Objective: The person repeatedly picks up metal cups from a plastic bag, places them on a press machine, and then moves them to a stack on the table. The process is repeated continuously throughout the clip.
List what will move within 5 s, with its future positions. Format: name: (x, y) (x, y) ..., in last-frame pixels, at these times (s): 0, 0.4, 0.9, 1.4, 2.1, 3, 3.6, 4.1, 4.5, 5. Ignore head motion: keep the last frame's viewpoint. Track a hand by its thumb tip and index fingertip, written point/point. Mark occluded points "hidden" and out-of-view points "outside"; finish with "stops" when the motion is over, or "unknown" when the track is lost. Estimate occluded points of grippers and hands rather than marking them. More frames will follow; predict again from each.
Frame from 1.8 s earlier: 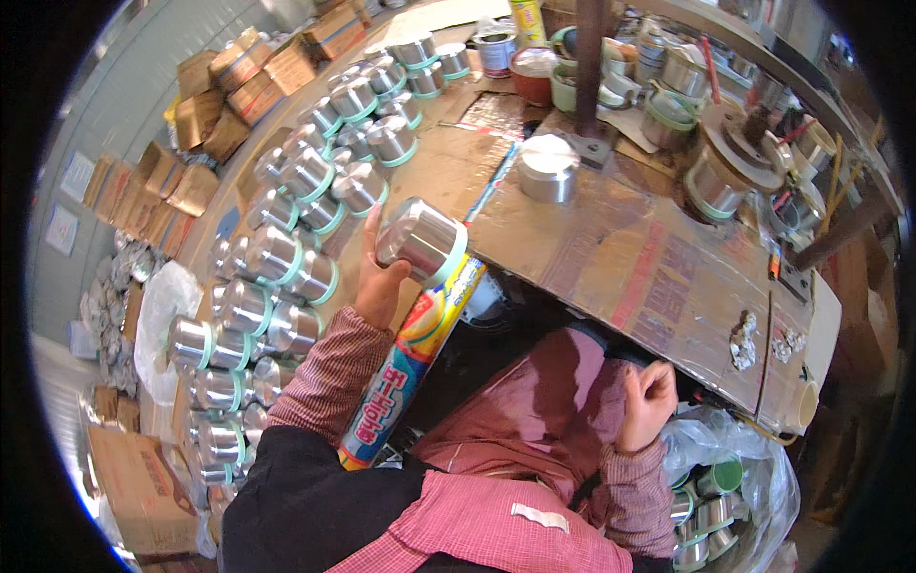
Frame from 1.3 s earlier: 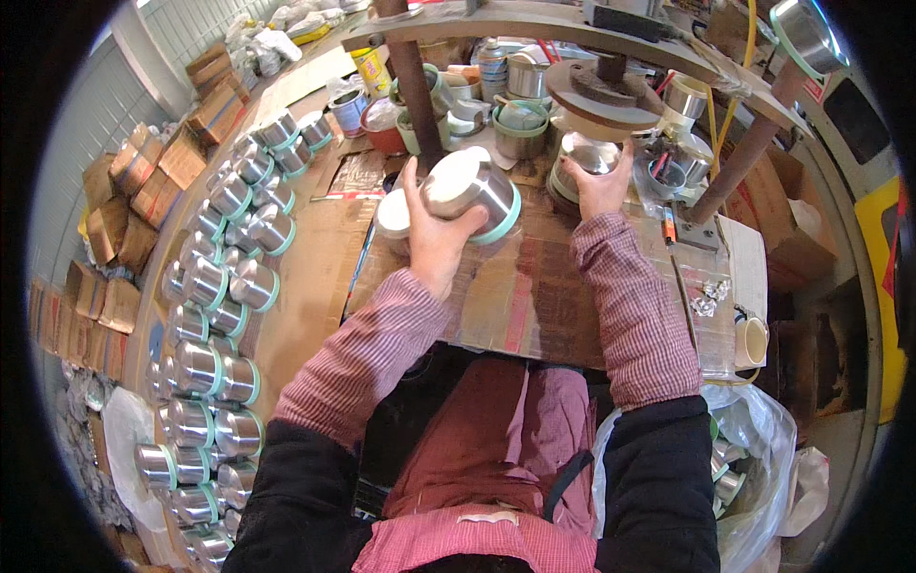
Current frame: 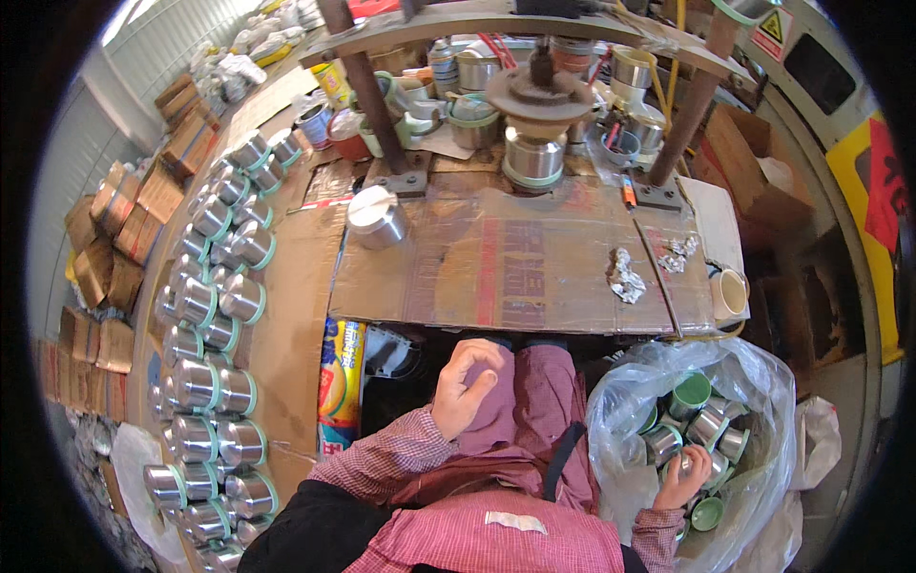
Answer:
steel cup with green rim: (534, 158) (534, 158) (534, 158) (534, 158) (542, 145) (700, 444) (729, 447) hidden hidden hidden
steel cup with green rim: (196, 301) (196, 301) (201, 377) (380, 302) (436, 197) (533, 156) stops
steel cup with green rim: (242, 298) (242, 298) (242, 298) (242, 298) (242, 298) (242, 298) (242, 298) (242, 298) (268, 311) (276, 315)
left hand: (494, 375)/(496, 364) (340, 384)/(345, 389) (216, 380)/(182, 350) (391, 336)/(375, 263) (459, 233)/(375, 170) (493, 309)/(472, 249) (446, 370)/(436, 376) (263, 282)/(254, 270) (271, 330)/(258, 280) (286, 333)/(247, 298)
right hand: (675, 460)/(685, 456) (571, 398)/(589, 417) (557, 397)/(577, 412) (548, 340)/(572, 360) (520, 156)/(584, 127) (683, 448)/(726, 442) (726, 444)/(735, 446) (610, 388)/(623, 410) (589, 389)/(605, 408) (571, 289)/(591, 300)

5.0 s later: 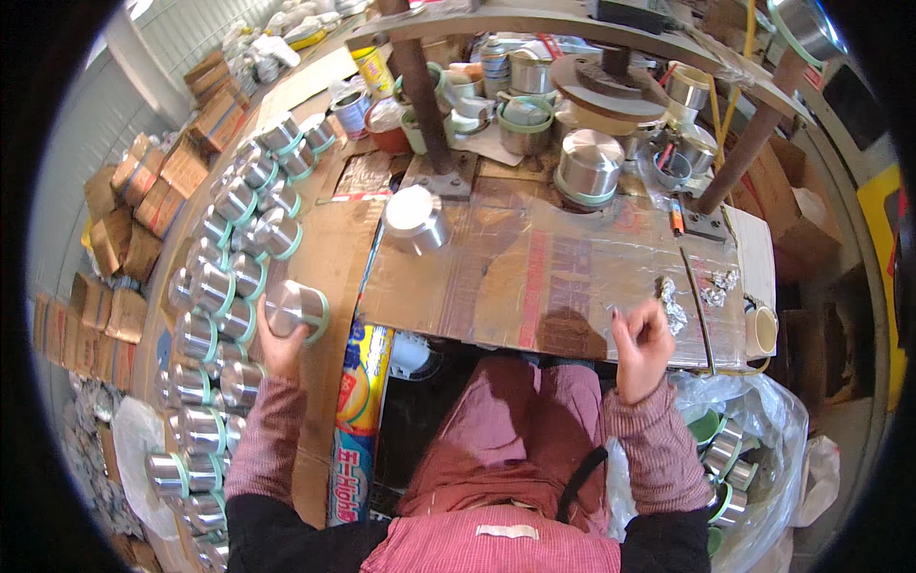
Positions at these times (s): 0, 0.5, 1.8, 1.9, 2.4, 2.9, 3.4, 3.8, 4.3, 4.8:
steel cup with green rim: (588, 169) (588, 166) (751, 467) (750, 479) (748, 474) hidden hidden hidden hidden hidden
steel cup with green rim: (298, 311) (486, 240) (588, 171) (588, 171) (588, 171) (588, 171) (588, 171) (588, 171) (588, 171) (638, 246)
steel cup with green rim: (236, 201) (236, 201) (236, 201) (236, 201) (236, 201) (236, 201) (216, 286) (318, 277) (455, 293) (550, 158)
left hand: (307, 330)/(267, 290) (488, 275)/(437, 210) (575, 251)/(545, 189) (572, 271)/(549, 207) (499, 362)/(493, 369) (371, 344)/(373, 376) (231, 280)/(203, 262) (329, 311)/(302, 244) (471, 336)/(419, 255) (565, 183)/(496, 117)
right hand: (615, 316)/(634, 330) (567, 174)/(631, 149) (733, 472)/(767, 471) (738, 485)/(766, 488) (717, 475)/(741, 464) (696, 437)/(697, 452) (657, 409)/(664, 431) (638, 366)/(650, 388) (580, 196)/(645, 172) (626, 268)/(683, 241)

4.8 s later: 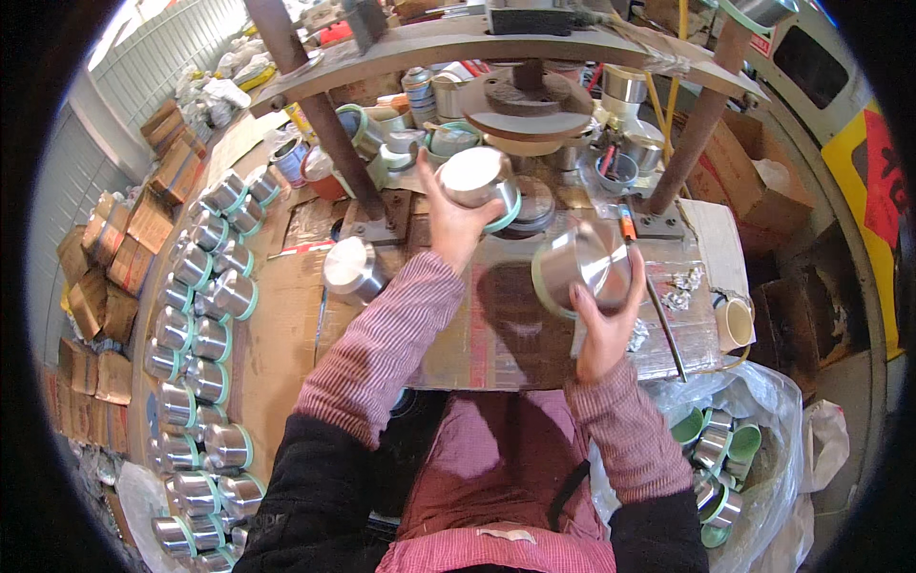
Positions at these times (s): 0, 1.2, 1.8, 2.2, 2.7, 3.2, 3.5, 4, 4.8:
steel cup with green rim: (582, 268) (732, 506) hidden hidden hidden hidden hidden hidden hidden
steel cup with green rim: (481, 186) (523, 193) (523, 193) (523, 193) (523, 193) (523, 193) (520, 181) (654, 384) hidden
steel cup with green rim: (235, 294) (235, 294) (235, 294) (234, 290) (249, 303) (274, 332) (351, 322) (525, 187) (522, 192)
left hand: (502, 208)/(421, 152) (475, 423)/(486, 421) (397, 414)/(397, 424) (226, 291)/(212, 277) (251, 296)/(238, 266) (277, 345)/(244, 312) (364, 359)/(291, 291) (538, 205)/(480, 144) (466, 428)/(464, 417)
right hand: (572, 292)/(634, 251) (724, 504)/(744, 509) (646, 432)/(652, 454) (591, 440)/(601, 456) (592, 439)/(602, 454) (564, 271)/(595, 242) (490, 195)/(558, 145) (626, 418)/(697, 377) (658, 464)/(666, 473)

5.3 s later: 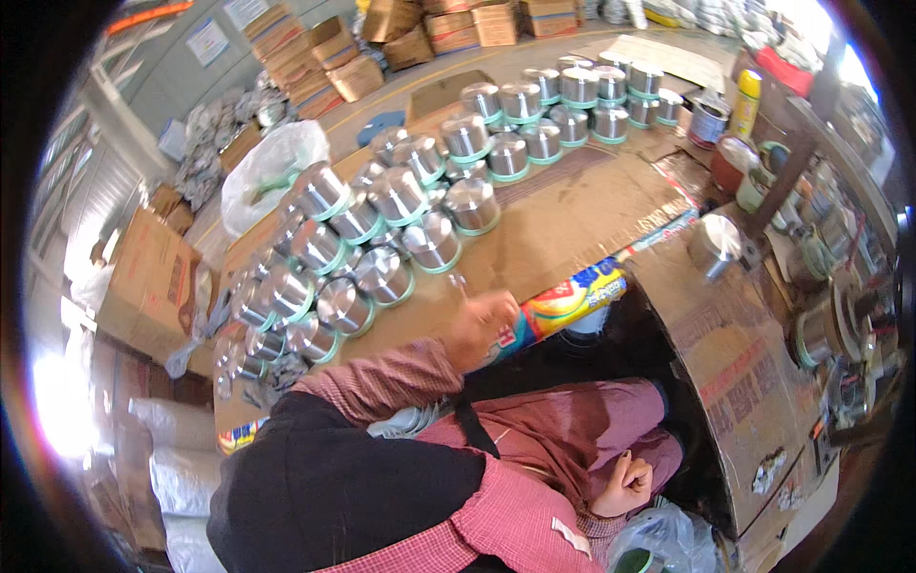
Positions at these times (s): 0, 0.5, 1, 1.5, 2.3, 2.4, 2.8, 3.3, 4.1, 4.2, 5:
steel cup with green rim: (819, 332) (819, 332) (819, 332) (819, 332) (829, 340) (811, 384) (768, 460) (737, 437) outside outside outside
steel cup with green rim: (321, 191) (327, 191) (593, 275) (696, 322) (785, 280) (802, 288) (814, 329) stops
left hand: (514, 312)/(511, 328) (332, 186)/(313, 159) (574, 309)/(594, 230) (666, 346)/(702, 270) (773, 299)/(773, 218) (795, 308)/(795, 226) (796, 347)/(815, 275) (729, 406)/(736, 398) (652, 467)/(655, 470) (650, 467)/(647, 472) (470, 212)/(465, 175)
right hand: (625, 454)/(624, 482) (621, 451)/(625, 475) (637, 450)/(636, 474) (708, 436)/(706, 457) (815, 326)/(843, 363) (807, 380)/(822, 404) (739, 457)/(778, 487) (709, 453)/(775, 462) outside outside (657, 482)/(649, 508)

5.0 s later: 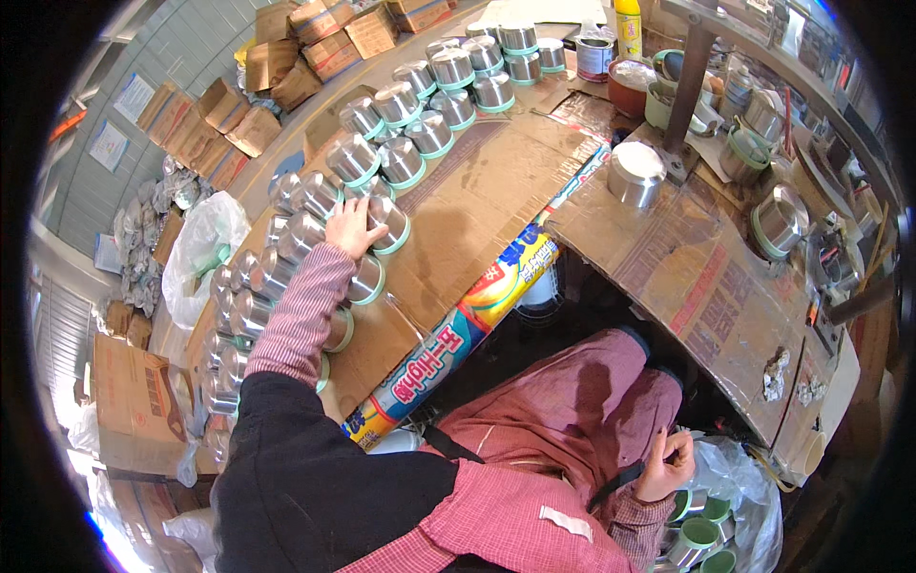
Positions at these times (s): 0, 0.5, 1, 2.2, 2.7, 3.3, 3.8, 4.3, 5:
steel cup with green rim: (779, 222) (779, 222) (779, 222) (734, 521) (719, 541) hidden hidden hidden hidden
steel cup with green rim: (384, 225) (410, 265) (648, 268) (777, 223) stops
steel cup with green rim: (353, 159) (353, 159) (353, 159) (353, 159) (353, 159) (353, 159) (357, 162) (575, 192) (664, 255)
left hand: (384, 230)/(367, 196) (408, 284)/(417, 229) (612, 296)/(656, 236) (734, 256)/(740, 189) (656, 352)/(671, 341) (440, 217)/(445, 213) (374, 156)/(354, 133) (554, 221)/(585, 149) (641, 276)/(666, 228)
right hand: (662, 429)/(664, 457) (660, 427)/(665, 452) (727, 333)/(734, 347) (710, 524)/(742, 542) (697, 546)/(727, 542) (666, 431)/(664, 459) (657, 430)/(658, 456) (628, 394)/(637, 419) (652, 381)/(661, 407)

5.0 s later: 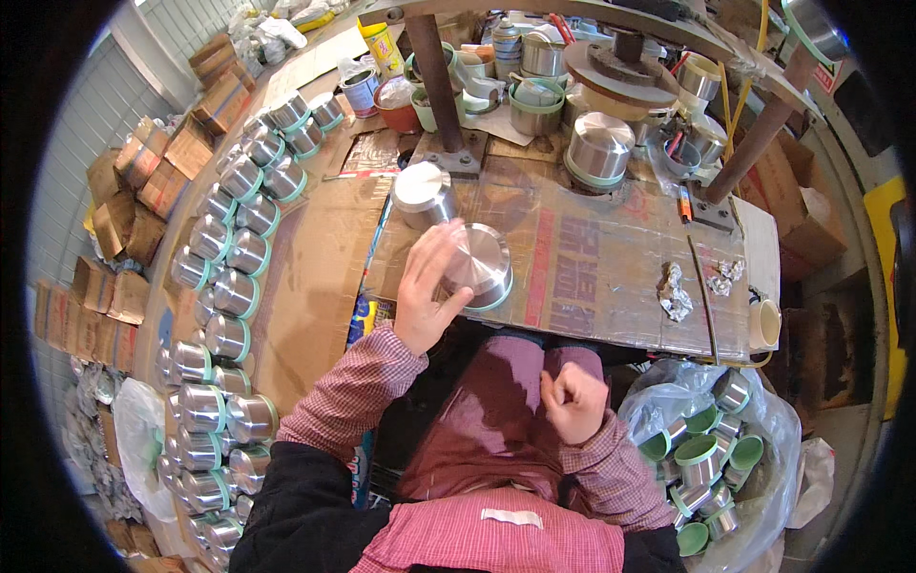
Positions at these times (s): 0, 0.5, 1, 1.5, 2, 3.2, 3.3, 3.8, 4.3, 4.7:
steel cup with green rim: (598, 150) (598, 150) (656, 248) (686, 400) (754, 446) hidden hidden hidden hidden hidden
steel cup with green rim: (477, 266) (486, 231) (591, 145) (597, 150) stops
large clear plastic bag: (708, 461) (708, 461) (708, 461) (708, 461) (711, 486) (761, 470) (751, 470) (741, 472) stops
left hand: (474, 292)/(467, 239) (495, 272)/(415, 183) (601, 160)/(534, 93) (585, 322)/(601, 275) (645, 395)/(649, 383) (610, 409)/(630, 381) (608, 407)/(625, 380) (590, 405)/(605, 388) (314, 316)/(302, 295) (250, 280)/(221, 270)
right hand: (542, 377)/(564, 396) (584, 166)/(649, 147) (639, 275)/(698, 247) (636, 430)/(715, 403) (729, 452)/(763, 434) (758, 388)/(768, 390) (750, 393)/(757, 399) outside outside (604, 440)/(595, 471)

